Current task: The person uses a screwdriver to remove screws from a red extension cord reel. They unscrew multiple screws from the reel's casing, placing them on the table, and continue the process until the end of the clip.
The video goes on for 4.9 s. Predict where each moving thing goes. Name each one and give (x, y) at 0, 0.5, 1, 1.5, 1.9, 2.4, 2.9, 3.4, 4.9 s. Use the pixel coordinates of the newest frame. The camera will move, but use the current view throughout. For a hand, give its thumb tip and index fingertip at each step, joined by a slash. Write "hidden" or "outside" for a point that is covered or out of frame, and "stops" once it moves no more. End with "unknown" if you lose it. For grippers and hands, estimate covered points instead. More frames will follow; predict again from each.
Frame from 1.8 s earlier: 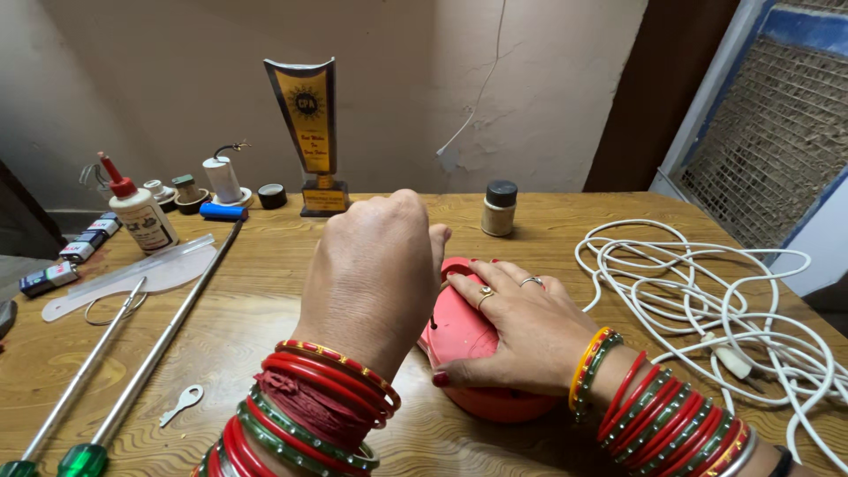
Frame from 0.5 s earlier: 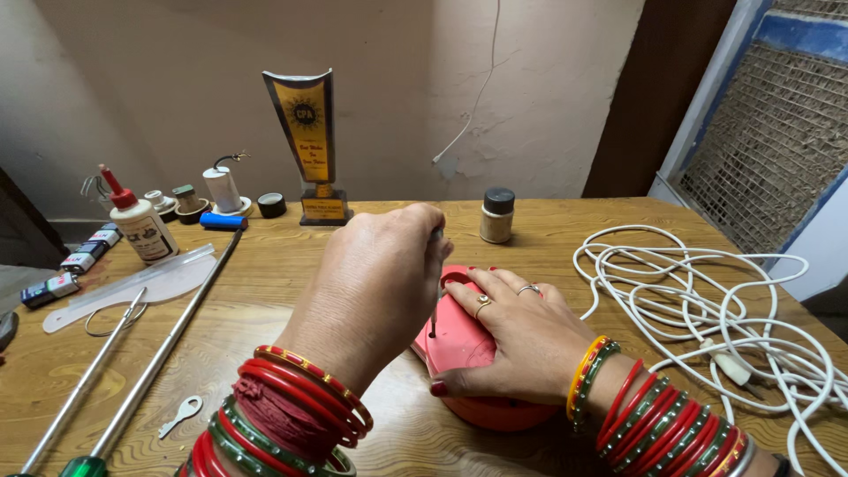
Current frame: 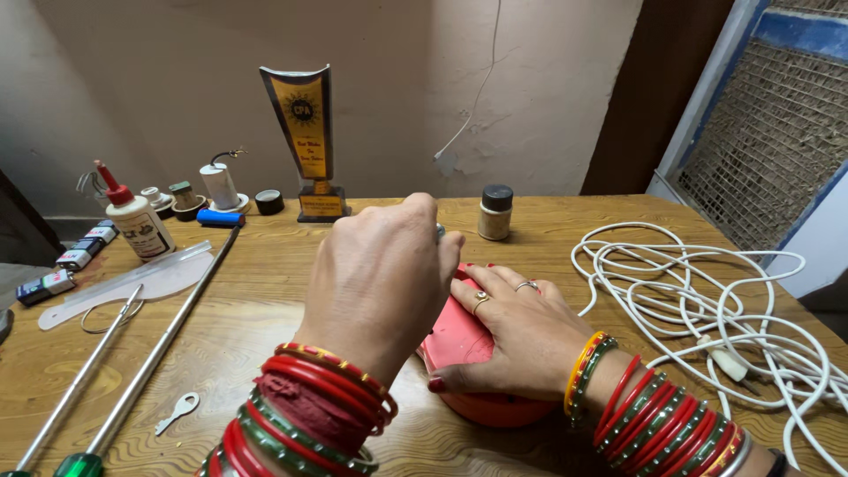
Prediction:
small clear-handled screwdriver: (440, 236) (438, 246) (437, 256) (436, 266) (432, 305) (431, 278) (445, 254) (459, 229) (427, 274)
left hand: (460, 234)/(421, 242) (456, 237)/(442, 228) (451, 246)/(440, 221) (465, 234)/(429, 242) (462, 229)/(430, 236) (454, 226)/(439, 221) (475, 230)/(443, 238) (473, 229)/(462, 214) (447, 227)/(426, 223)

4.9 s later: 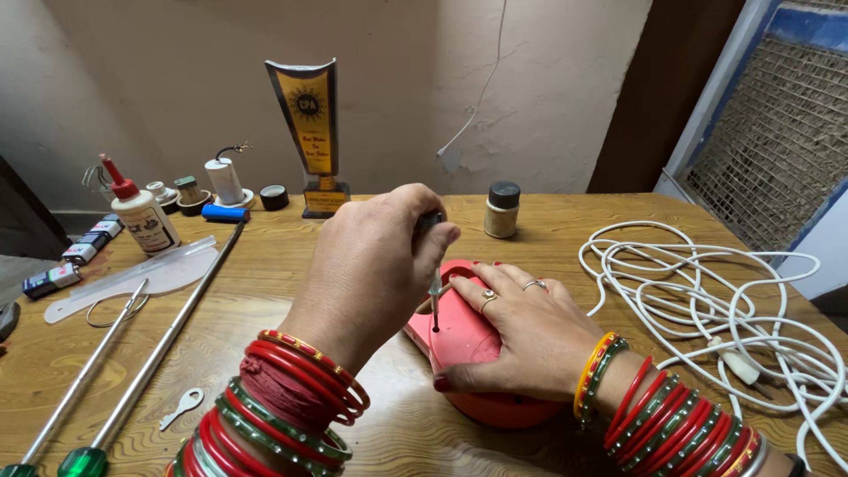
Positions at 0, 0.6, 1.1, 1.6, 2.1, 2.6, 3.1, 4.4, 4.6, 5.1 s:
red extension cord reel: (485, 347) (487, 347) (486, 347) (488, 347) (489, 347) (488, 347) (480, 346) (515, 340) (512, 324) (519, 336)
small clear-handled screwdriver: (435, 272) (442, 261) (448, 252) (443, 235) (457, 228) (439, 262) (365, 219) (394, 278) (383, 259) (386, 321)
left hand: (456, 224)/(434, 220) (475, 228)/(442, 227) (477, 240)/(466, 223) (476, 224)/(430, 231) (464, 230)/(460, 205) (467, 228)/(428, 218) (364, 172)/(347, 187) (425, 292)/(415, 312) (426, 268)/(423, 276) (382, 323)/(378, 322)
right hand: (445, 381)/(456, 272) (444, 382)/(455, 287) (454, 381)/(461, 279) (453, 379)/(455, 272) (447, 380)/(456, 278) (448, 381)/(457, 269) (453, 389)/(459, 281) (518, 269)/(503, 278) (526, 254)/(506, 252) (517, 260)/(505, 270)

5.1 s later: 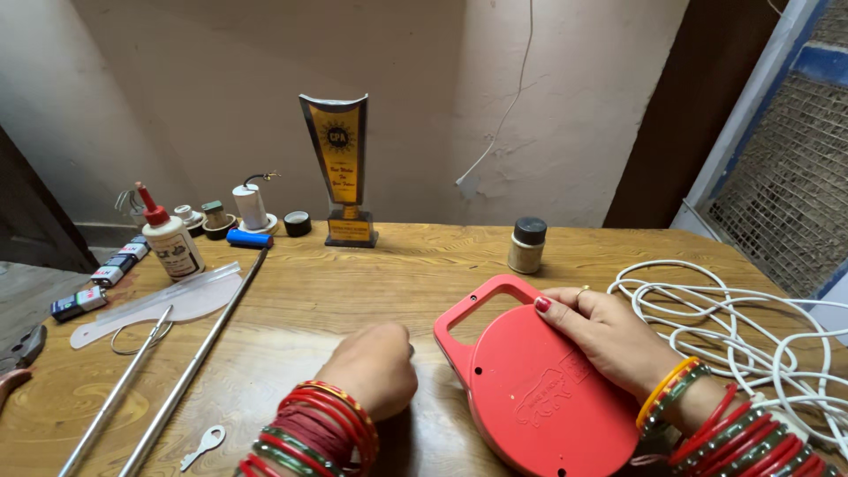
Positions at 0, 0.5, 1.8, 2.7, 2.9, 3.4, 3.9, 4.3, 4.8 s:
red extension cord reel: (541, 382) (521, 344) (551, 352) (556, 396) (555, 395) (545, 398) (546, 411) (553, 409) (550, 398)
small clear-handled screwdriver: (410, 366) (409, 420) (409, 420) (409, 420) (410, 417) (397, 337) (403, 292) (419, 294) (425, 279)
left hand: (402, 361)/(396, 359) (391, 253)/(415, 274) (373, 329)/(384, 334) (363, 334)/(370, 332) (410, 396)/(400, 384) (407, 326)/(393, 267) (408, 278)/(388, 214) (420, 273)/(402, 216) (414, 258)/(403, 184)
right hand: (540, 303)/(527, 311) (531, 269)/(522, 271) (553, 272)/(537, 272) (544, 327)/(554, 335) (536, 323)/(552, 312) (523, 341)/(537, 313) (510, 334)/(526, 290) (521, 317)/(523, 327) (537, 293)/(533, 301)

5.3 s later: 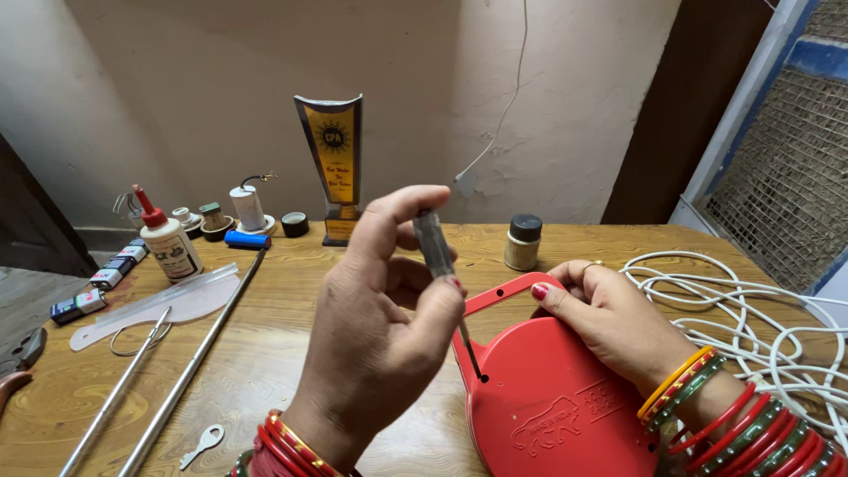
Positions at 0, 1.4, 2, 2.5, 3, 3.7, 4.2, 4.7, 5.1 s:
red extension cord reel: (553, 390) (535, 412) (526, 412) stops
small clear-handled screwdriver: (449, 285) (488, 298) (489, 290) (486, 308) (484, 317) (482, 324) (482, 326) (483, 329) (492, 331)
left hand: (447, 284)/(442, 198) (491, 316)/(498, 243) (489, 306)/(501, 244) (489, 304)/(495, 248) (491, 308)/(501, 249) (497, 283)/(489, 265) (502, 299)/(508, 262) (492, 297)/(501, 262) (507, 294)/(523, 267)
right hand: (537, 286)/(534, 297) (514, 319)/(518, 302) (469, 428)/(484, 341) (466, 431)/(484, 339) (466, 434)/(480, 336) (466, 434)/(479, 334) (462, 435)/(472, 338) stops

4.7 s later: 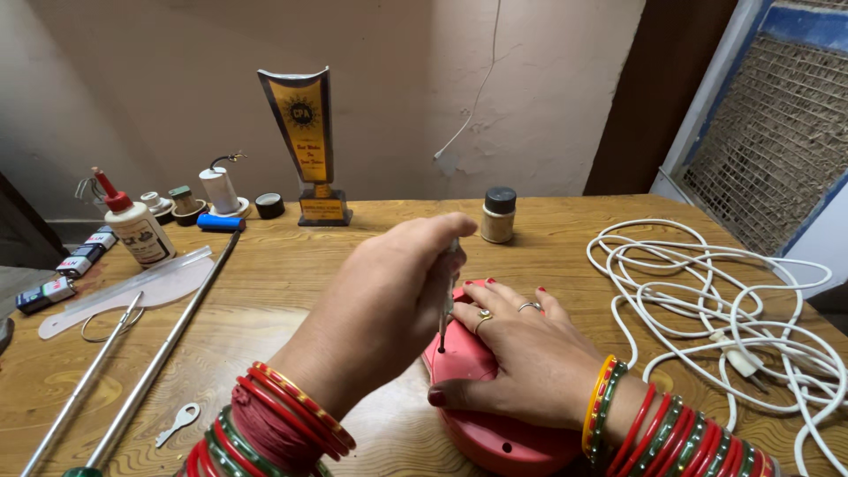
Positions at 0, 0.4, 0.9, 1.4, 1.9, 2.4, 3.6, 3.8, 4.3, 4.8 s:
small clear-handled screwdriver: (447, 291) (457, 294) (443, 289) (438, 283) (453, 301) (468, 262) (441, 289) (445, 293) (452, 287) (445, 299)
left hand: (456, 259)/(466, 225) (471, 256)/(488, 229) (449, 255)/(468, 231) (434, 251)/(453, 220) (472, 262)/(484, 232) (478, 266)/(481, 240) (446, 251)/(446, 214) (463, 254)/(451, 230) (477, 259)/(455, 243) (476, 257)/(460, 236)
right hand: (437, 400)/(453, 311) (432, 399)/(448, 309) (433, 402)/(445, 310) (434, 400)/(448, 312) (430, 401)/(441, 305) (435, 401)/(446, 328) (434, 403)/(450, 311) (427, 401)/(444, 306) (432, 400)/(444, 318) (438, 403)/(445, 320)

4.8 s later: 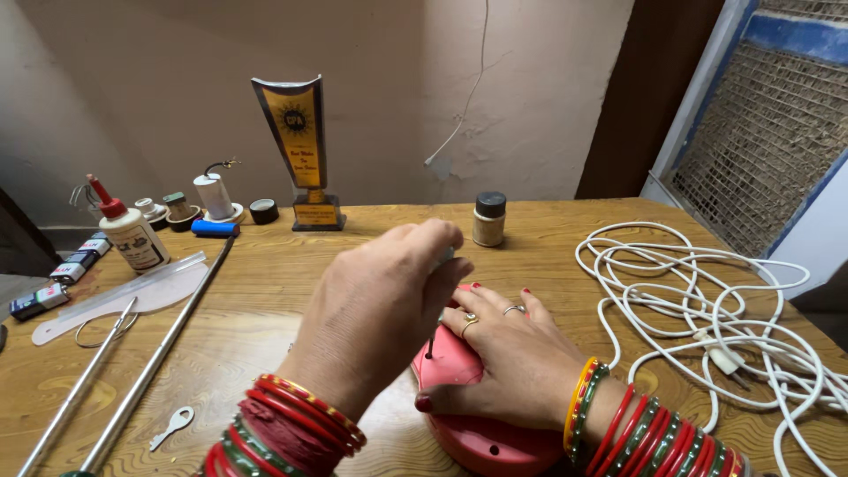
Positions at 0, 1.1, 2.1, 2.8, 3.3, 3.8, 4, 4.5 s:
small clear-handled screwdriver: (437, 302) (437, 297) (441, 301) (436, 295) (463, 273) (445, 288) (441, 294) hidden
left hand: (467, 260)/(451, 239) (464, 258)/(435, 246) (464, 259)/(462, 238) (469, 257)/(444, 236) (488, 277)/(481, 256) (489, 261)/(451, 254) (483, 259)/(435, 249) (466, 248)/(431, 261)
right hand: (433, 405)/(439, 323) (433, 402)/(445, 314) (431, 401)/(442, 313) (423, 400)/(438, 303) (433, 399)/(445, 323) (430, 401)/(443, 317) (425, 403)/(441, 314) (422, 400)/(430, 312)

